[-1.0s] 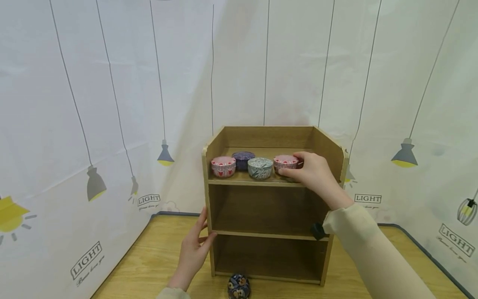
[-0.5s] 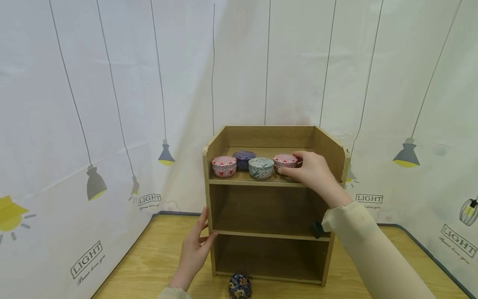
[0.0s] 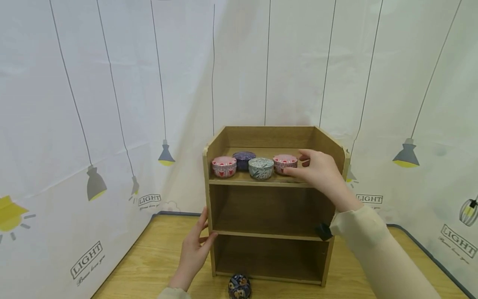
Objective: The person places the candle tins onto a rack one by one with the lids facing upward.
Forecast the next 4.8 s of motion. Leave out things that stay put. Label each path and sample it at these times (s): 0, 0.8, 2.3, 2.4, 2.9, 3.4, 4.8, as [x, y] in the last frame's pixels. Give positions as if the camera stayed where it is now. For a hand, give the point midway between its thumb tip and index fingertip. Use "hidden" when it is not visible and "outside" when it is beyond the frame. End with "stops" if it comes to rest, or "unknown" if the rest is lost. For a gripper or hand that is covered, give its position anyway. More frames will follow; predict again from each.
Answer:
right hand: [289, 159] [302, 182] [254, 257] [253, 258] [246, 264] [240, 267] [235, 276]

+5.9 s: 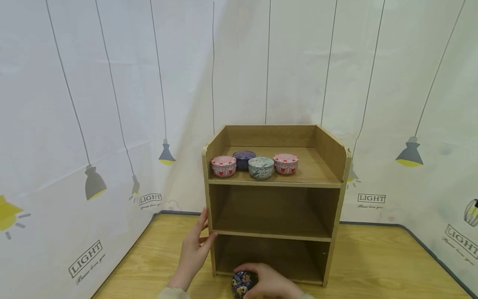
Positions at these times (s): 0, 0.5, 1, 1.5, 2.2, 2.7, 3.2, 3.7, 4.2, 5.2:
dark blue floral candle tin: [243, 283] [244, 279] [246, 277] [247, 273] [248, 271] [250, 269] stops
right hand: [238, 275] [241, 271] [242, 269] [243, 267] [245, 264] stops

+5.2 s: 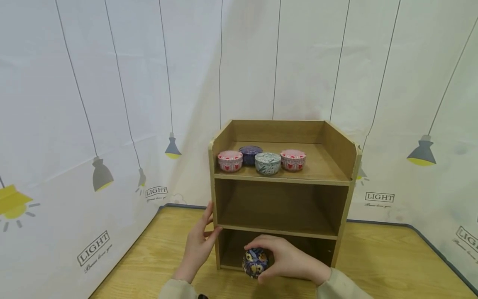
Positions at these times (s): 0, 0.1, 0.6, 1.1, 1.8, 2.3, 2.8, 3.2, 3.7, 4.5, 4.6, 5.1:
dark blue floral candle tin: [255, 262] [256, 261] [255, 257] [256, 253] [254, 249] [255, 248] [254, 248] [255, 250] [254, 249] [257, 244] [257, 243] [259, 235]
right hand: [250, 256] [250, 256] [251, 253] [251, 248] [250, 242] [250, 240] [248, 245] [250, 247] [250, 247] [252, 241] [252, 240] [253, 233]

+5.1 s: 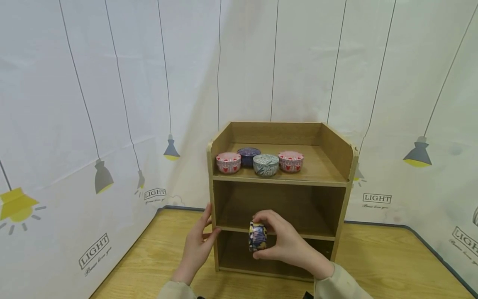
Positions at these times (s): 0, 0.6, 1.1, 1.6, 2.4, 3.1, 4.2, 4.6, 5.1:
dark blue floral candle tin: [258, 236] [259, 229] [262, 227] [266, 223] [271, 219] [273, 219] [281, 217] [285, 214] [290, 209]
right hand: [252, 234] [253, 225] [255, 222] [259, 218] [266, 215] [269, 215] [278, 213] [281, 210] [287, 206]

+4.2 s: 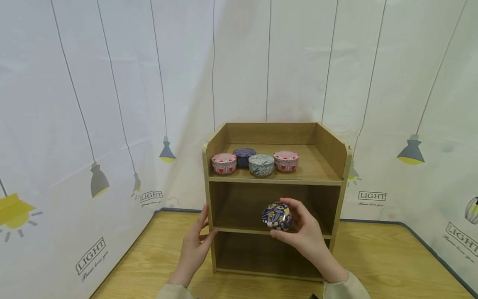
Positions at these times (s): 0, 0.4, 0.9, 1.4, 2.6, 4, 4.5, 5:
dark blue floral candle tin: [277, 217] [281, 214] [286, 209] [290, 206] [296, 200] [308, 184] [314, 175] [314, 171]
right hand: [274, 213] [278, 210] [283, 205] [287, 203] [293, 197] [304, 181] [310, 172] [310, 168]

